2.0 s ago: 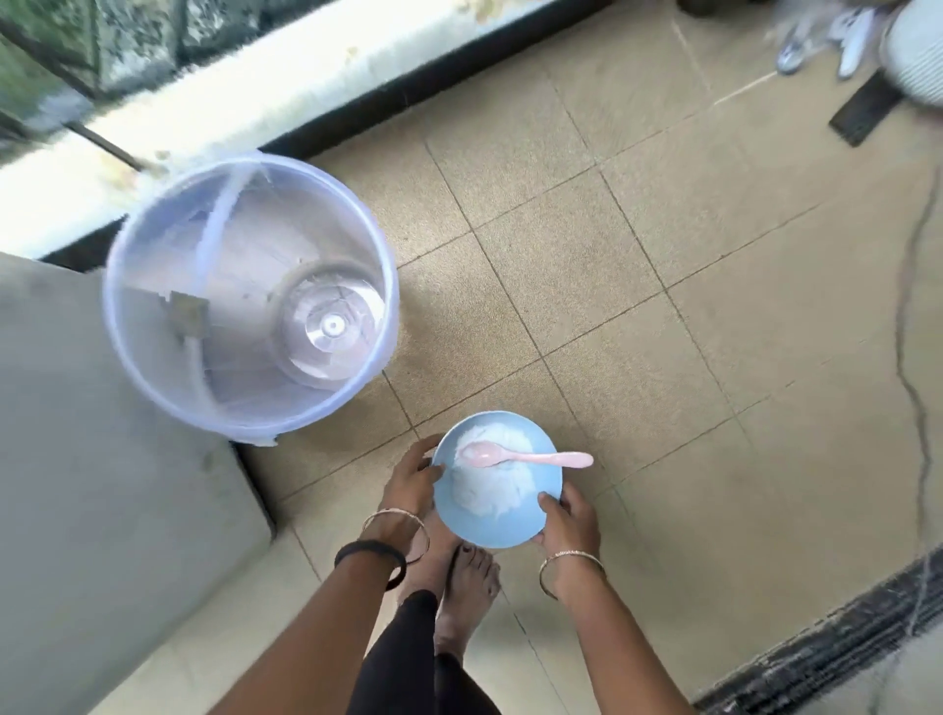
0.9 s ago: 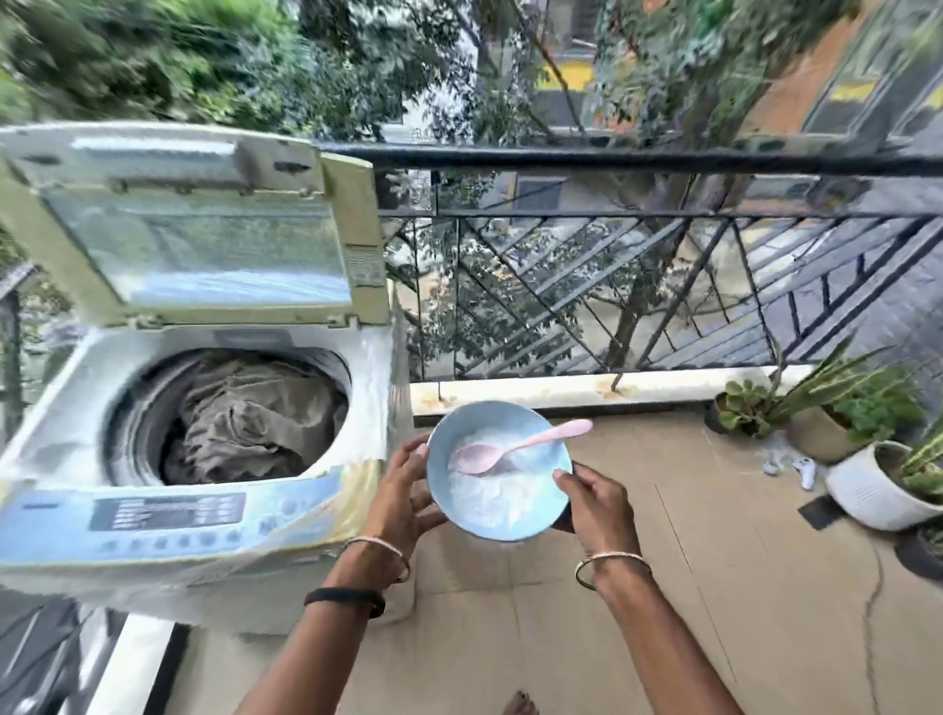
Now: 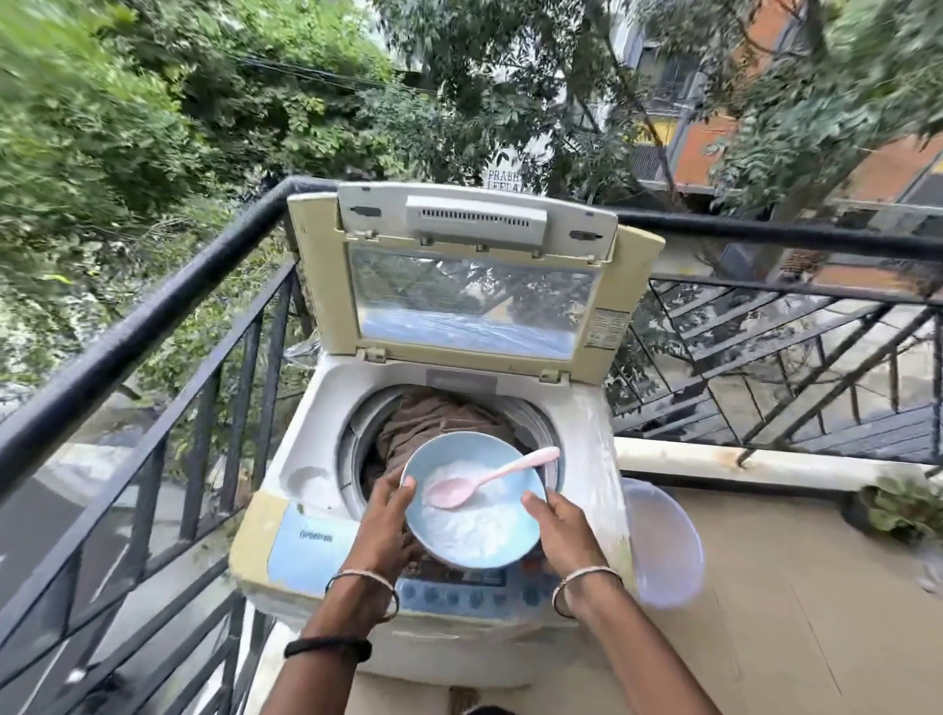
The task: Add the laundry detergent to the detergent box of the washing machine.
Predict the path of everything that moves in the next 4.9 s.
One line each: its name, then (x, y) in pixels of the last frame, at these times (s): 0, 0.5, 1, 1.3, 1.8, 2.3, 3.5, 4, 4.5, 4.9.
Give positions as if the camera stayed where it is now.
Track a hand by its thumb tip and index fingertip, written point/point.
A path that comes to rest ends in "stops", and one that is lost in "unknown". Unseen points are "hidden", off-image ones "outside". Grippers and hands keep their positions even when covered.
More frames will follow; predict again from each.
light blue bowl of detergent: (473, 500) (538, 444) (564, 440) (555, 443) (550, 438) (553, 442) (542, 442) (487, 435) (464, 429) (451, 404)
pink plastic spoon: (492, 475) (556, 421) (586, 418) (578, 424) (573, 421) (575, 427) (566, 426) (513, 422) (485, 403) (520, 406)
left hand: (417, 480)/(422, 470) (442, 403)/(456, 415) (459, 368)/(464, 381) (459, 372)/(461, 390) (458, 377)/(462, 392) (458, 385)/(460, 396) (476, 388)/(496, 410) (451, 384)/(471, 397) (431, 384)/(445, 389) (416, 370)/(433, 371)
right hand: (523, 492)/(514, 496) (581, 436)/(572, 448) (608, 439)/(595, 440) (598, 443)/(589, 440) (590, 442)/(585, 433) (592, 446)/(586, 438) (583, 448)/(576, 441) (538, 413)/(540, 411) (503, 393)/(490, 397) (537, 393)/(523, 396)

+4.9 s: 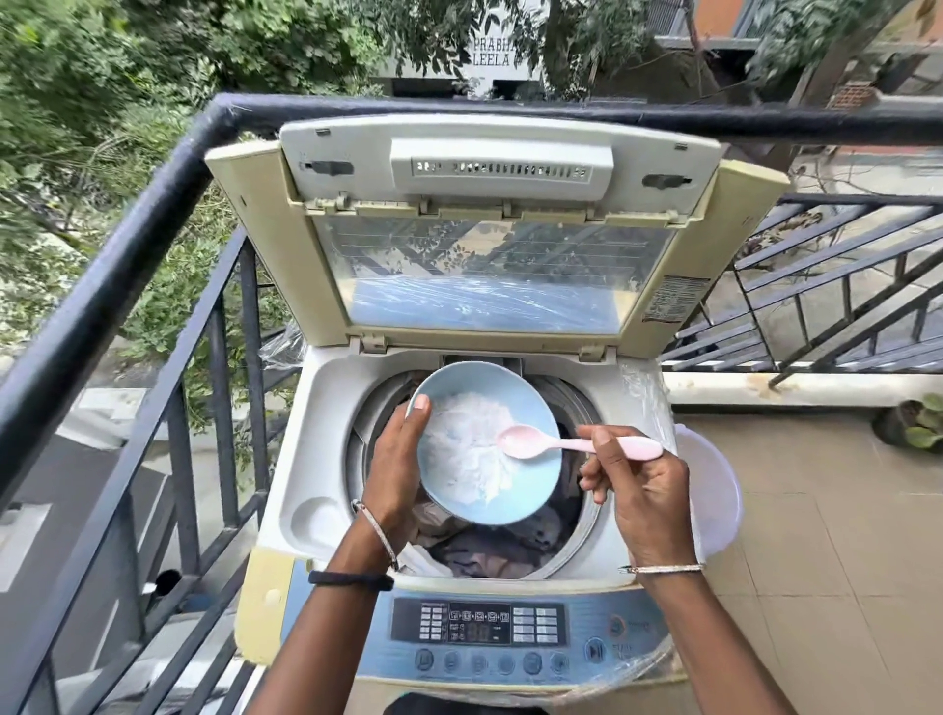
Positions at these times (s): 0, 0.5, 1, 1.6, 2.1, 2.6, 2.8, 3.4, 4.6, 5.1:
light blue bowl of detergent: (483, 442) (464, 434) (439, 427) (423, 434) (421, 429) (420, 432) (420, 432) (441, 434) stops
pink plastic spoon: (578, 445) (511, 466) (530, 426) (536, 364) (515, 355) (522, 363) (527, 360) (496, 423) (534, 359) (528, 363)
left hand: (431, 402)/(453, 394) (410, 385)/(421, 382) (384, 386)/(397, 392) (365, 407)/(393, 416) (367, 401)/(391, 409) (363, 403)/(388, 412) (364, 401)/(389, 409) (388, 386)/(409, 401) (391, 408)/(414, 425) (389, 407)/(417, 423)
right hand: (601, 428)/(581, 430) (539, 448)/(518, 455) (556, 412)/(538, 415) (556, 349)/(546, 355) (521, 345)/(518, 348) (528, 374)/(519, 360) (536, 368)/(529, 355) (508, 415)/(500, 415) (545, 349)/(541, 352) (534, 371)/(528, 358)

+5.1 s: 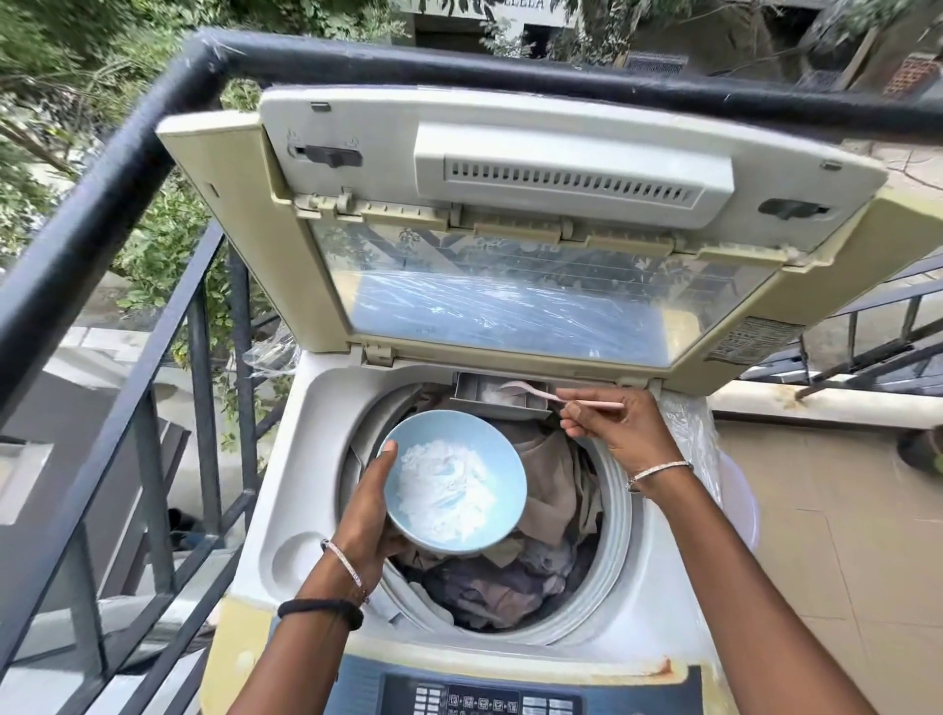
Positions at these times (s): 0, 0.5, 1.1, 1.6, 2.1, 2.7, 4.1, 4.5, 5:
light blue bowl of detergent: (452, 481) (446, 483) (424, 516) (362, 512) (354, 502) (383, 539) outside outside (741, 641)
pink plastic spoon: (560, 398) (560, 402) (475, 509) (413, 491) (402, 479) (433, 529) outside outside (767, 650)
left hand: (394, 443)/(425, 456) (387, 443)/(421, 457) (360, 471)/(399, 478) (302, 475)/(343, 478) (298, 463)/(337, 466) (329, 489)/(360, 481) outside (831, 673)/(851, 694) (710, 607)/(714, 623)
right hand: (567, 409)/(560, 392) (570, 412)/(565, 393) (495, 504)/(511, 495) (558, 395)/(522, 432) (539, 365)/(520, 395) (530, 441)/(504, 439) outside outside (739, 668)/(738, 656)

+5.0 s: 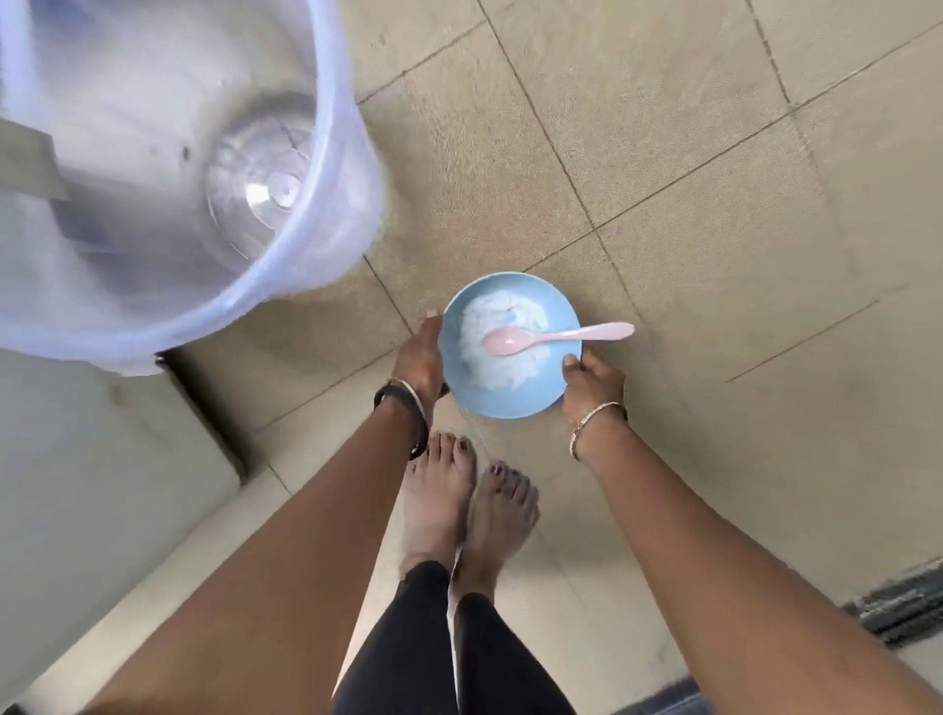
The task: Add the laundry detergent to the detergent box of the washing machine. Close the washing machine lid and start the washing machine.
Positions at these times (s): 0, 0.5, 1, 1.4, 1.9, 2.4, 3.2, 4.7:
left hand: (444, 309)/(464, 333) (434, 320)/(459, 337) (387, 442)/(426, 457) unknown
right hand: (563, 365)/(546, 353) (563, 350)/(561, 332) (549, 515)/(532, 481) unknown

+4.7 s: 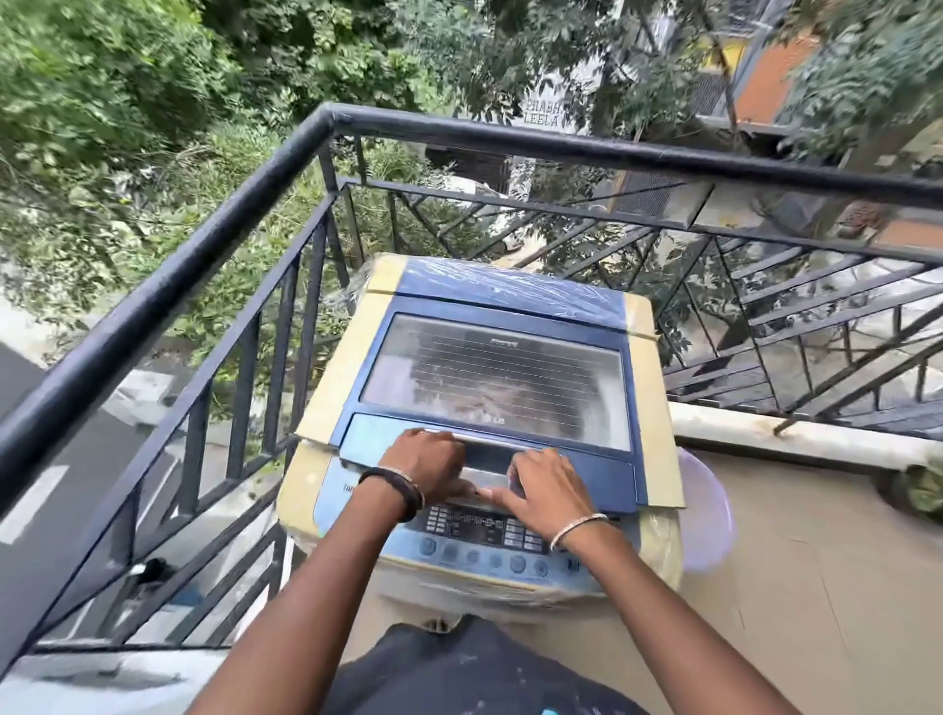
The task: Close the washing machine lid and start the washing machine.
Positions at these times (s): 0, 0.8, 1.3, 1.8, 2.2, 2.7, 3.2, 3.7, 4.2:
left hand: (475, 483)/(456, 466) (459, 487)/(458, 469) (454, 479)/(458, 466) (453, 480)/(458, 466) (452, 478)/(457, 468) (453, 480)/(459, 468) (446, 480)/(457, 468) (424, 455)/(455, 465) (443, 453)/(478, 466)
right hand: (482, 487)/(516, 487) (592, 548)/(597, 513) (592, 561)/(594, 546) (592, 560)/(595, 541) (587, 559)/(592, 544) (581, 564)/(592, 540) (576, 568)/(598, 534) (576, 502)/(553, 491) (544, 479)/(512, 472)

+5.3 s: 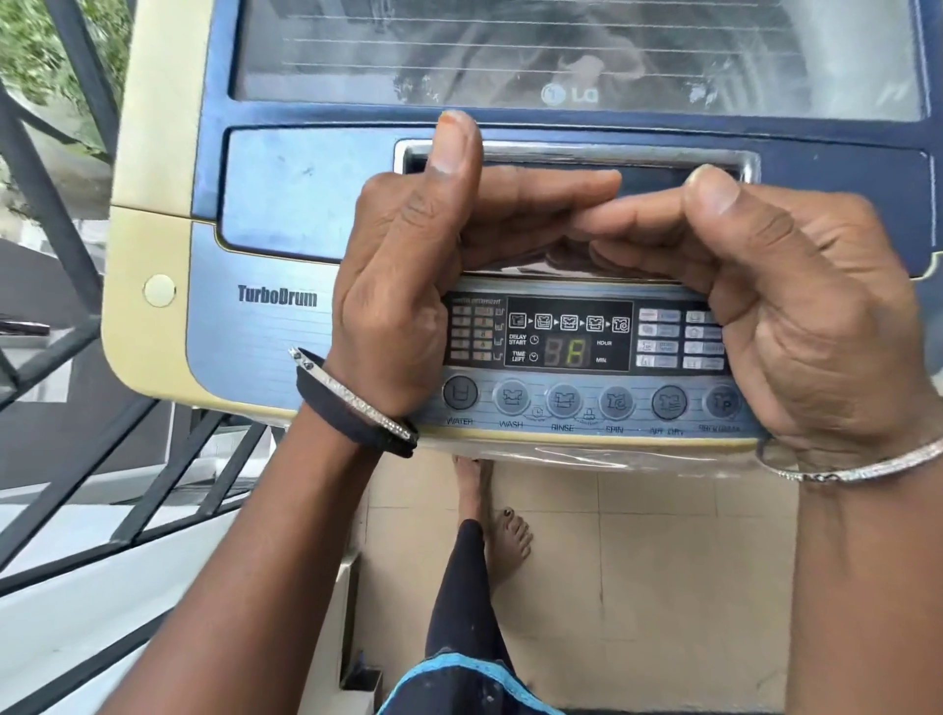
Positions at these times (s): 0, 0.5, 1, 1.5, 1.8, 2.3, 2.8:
left hand: (435, 150)/(580, 193) (429, 146)/(567, 196) (431, 145)/(569, 182) (445, 142)/(571, 186) (444, 136)/(570, 184) (472, 120)/(584, 183) (542, 63)/(597, 173)
right hand: (697, 195)/(611, 223) (693, 198)/(605, 217) (690, 191)/(598, 219) (689, 176)/(594, 211) (685, 173)/(588, 211) (674, 169)/(587, 216) (652, 136)/(582, 202)

